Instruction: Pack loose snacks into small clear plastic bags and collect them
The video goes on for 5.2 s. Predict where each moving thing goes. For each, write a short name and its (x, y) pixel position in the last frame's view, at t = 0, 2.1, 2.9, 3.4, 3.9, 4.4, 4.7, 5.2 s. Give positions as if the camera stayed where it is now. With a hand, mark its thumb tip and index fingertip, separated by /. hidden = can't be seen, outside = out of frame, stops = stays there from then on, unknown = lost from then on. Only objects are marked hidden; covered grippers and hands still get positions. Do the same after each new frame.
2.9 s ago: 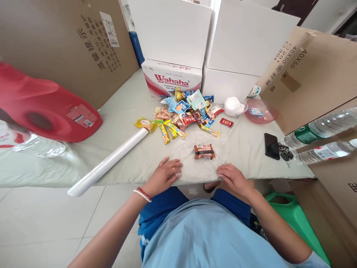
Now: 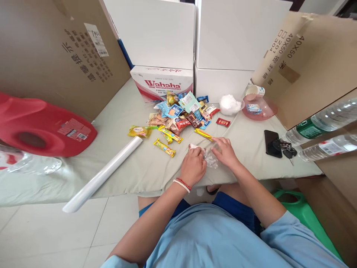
orange and brown snack packet: (197, 152) (252, 109) hidden hidden hidden hidden hidden hidden
clear plastic wrap: (205, 155) (254, 109) hidden hidden hidden hidden hidden hidden
clear plastic wrap: hidden hidden hidden (234, 99) (240, 91) (205, 171) (198, 178) (201, 181)
left hand: (203, 159)/(206, 153) (183, 169)/(186, 164) (181, 171)/(185, 166) (182, 171)/(185, 166) (182, 172)/(185, 166) (207, 177)/(205, 178) (200, 179)/(196, 183) (200, 182)/(199, 182)
right hand: (211, 152)/(208, 148) (253, 100)/(255, 104) (232, 104)/(231, 103) (234, 96)/(234, 95) (236, 85)/(237, 91) (204, 167)/(208, 172) (197, 184)/(200, 181) (202, 177)/(204, 175)

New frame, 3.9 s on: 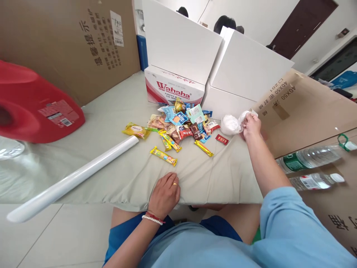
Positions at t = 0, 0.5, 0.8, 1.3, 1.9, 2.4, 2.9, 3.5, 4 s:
clear plastic wrap: (245, 117) (204, 188) (197, 195) (199, 198) (196, 193) (193, 195) (199, 196) (203, 189) (196, 190)
left hand: (177, 184)/(181, 178) (207, 195)/(203, 195) (199, 196)/(192, 200) (198, 199)/(195, 199) (186, 192)/(180, 191) (189, 195)/(185, 195) (178, 187)/(175, 188) (190, 189)/(184, 187) (168, 177)/(162, 178)
right hand: (244, 111)/(242, 116) (206, 184)/(207, 190) (198, 202)/(199, 199) (202, 195)/(202, 192) (215, 200)/(215, 201) (196, 199)/(196, 201) (217, 189)/(216, 190) (227, 179)/(227, 182) (217, 173)/(220, 176)

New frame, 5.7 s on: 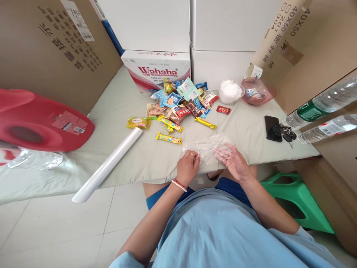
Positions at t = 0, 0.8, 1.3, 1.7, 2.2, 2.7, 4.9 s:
clear plastic wrap: (207, 150) (206, 154) (199, 151) (200, 142) (194, 146) (198, 151) (210, 148)
left hand: (198, 156)/(198, 158) (198, 154)/(199, 157) (171, 145)/(167, 149) (174, 150)/(171, 152) (175, 151)/(173, 153) (168, 148)/(165, 142) (205, 143)/(211, 142)
right hand: (232, 146)/(225, 144) (215, 156)/(215, 153) (229, 145)/(228, 142) (227, 131)/(227, 130) (202, 158)/(198, 153) (199, 172)/(184, 170) (188, 167)/(178, 160)

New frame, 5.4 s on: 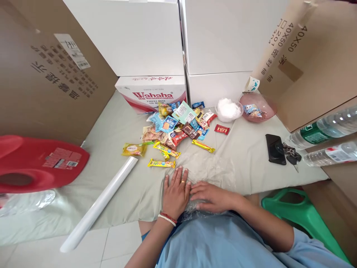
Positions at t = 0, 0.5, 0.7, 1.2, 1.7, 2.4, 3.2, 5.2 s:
clear plastic wrap: (210, 182) (208, 182) (208, 183) (206, 180) (207, 183) (205, 186) (204, 185) (200, 180)
dark brown snack packet: (190, 131) (190, 130) (198, 144) (203, 182) (203, 182) (203, 182) (203, 182) (198, 185)
dark brown snack packet: hidden hidden hidden hidden (196, 129) (197, 181) (202, 176) (197, 182)
left hand: (188, 182)/(187, 169) (193, 183)/(188, 168) (189, 181)/(188, 168) (186, 181)/(185, 168) (187, 181)/(186, 168) (187, 181)/(186, 168) (169, 213)/(187, 195) (176, 168)/(178, 163)
right hand: (196, 209)/(187, 201) (191, 133)/(192, 130) (197, 148)/(193, 143) (187, 128)/(181, 120) (196, 130)/(197, 128) (204, 187)/(194, 177) (232, 207)/(215, 183) (204, 188)/(194, 187)

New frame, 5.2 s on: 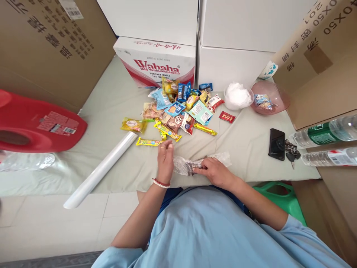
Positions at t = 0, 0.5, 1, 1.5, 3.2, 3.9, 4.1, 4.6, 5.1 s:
clear plastic wrap: (198, 164) (204, 161) (209, 163) (191, 164) (257, 97) (259, 99) (259, 99) stops
dark brown snack packet: (195, 168) (197, 167) (207, 165) (190, 166) (256, 98) hidden hidden hidden hidden
dark brown snack packet: (195, 165) (198, 164) (208, 163) (191, 163) (257, 96) hidden hidden hidden hidden
clear plastic wrap: hidden hidden hidden hidden hidden (252, 87) (252, 94) (204, 166) (205, 174)
left hand: (176, 150)/(178, 145) (192, 163)/(193, 164) (200, 173)/(206, 164) (183, 169)/(188, 167) (174, 171)/(178, 169) (174, 173)/(179, 171) (176, 169)/(178, 169) (199, 165)/(198, 168) (205, 171)/(201, 170)
right hand: (200, 171)/(192, 170) (200, 172)/(193, 172) (220, 160)/(219, 159) (196, 163)/(193, 165) (259, 92)/(260, 93) (257, 81)/(253, 83) (244, 94)/(242, 99) (209, 158)/(209, 159) (205, 167)/(205, 163)

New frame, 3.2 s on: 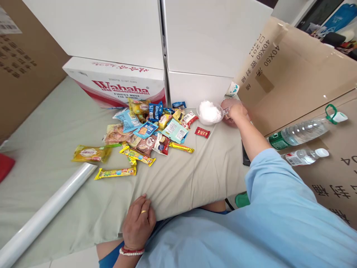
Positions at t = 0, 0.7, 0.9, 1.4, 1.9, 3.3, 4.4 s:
clear plastic wrap: hidden (221, 106) (220, 113) (183, 192) (184, 201) (187, 195) (182, 195)
left hand: (148, 204)/(153, 201) (149, 206)/(154, 202) (149, 202)/(153, 200) (176, 193)/(176, 196) (184, 198)/(180, 197) (188, 204)/(184, 201) (174, 199)/(172, 198)
right hand: (227, 109)/(229, 110) (224, 101)/(221, 103) (214, 113)/(213, 118) (187, 182)/(187, 182) (183, 194)/(184, 188) (190, 197)/(193, 196) (182, 203)/(182, 197)

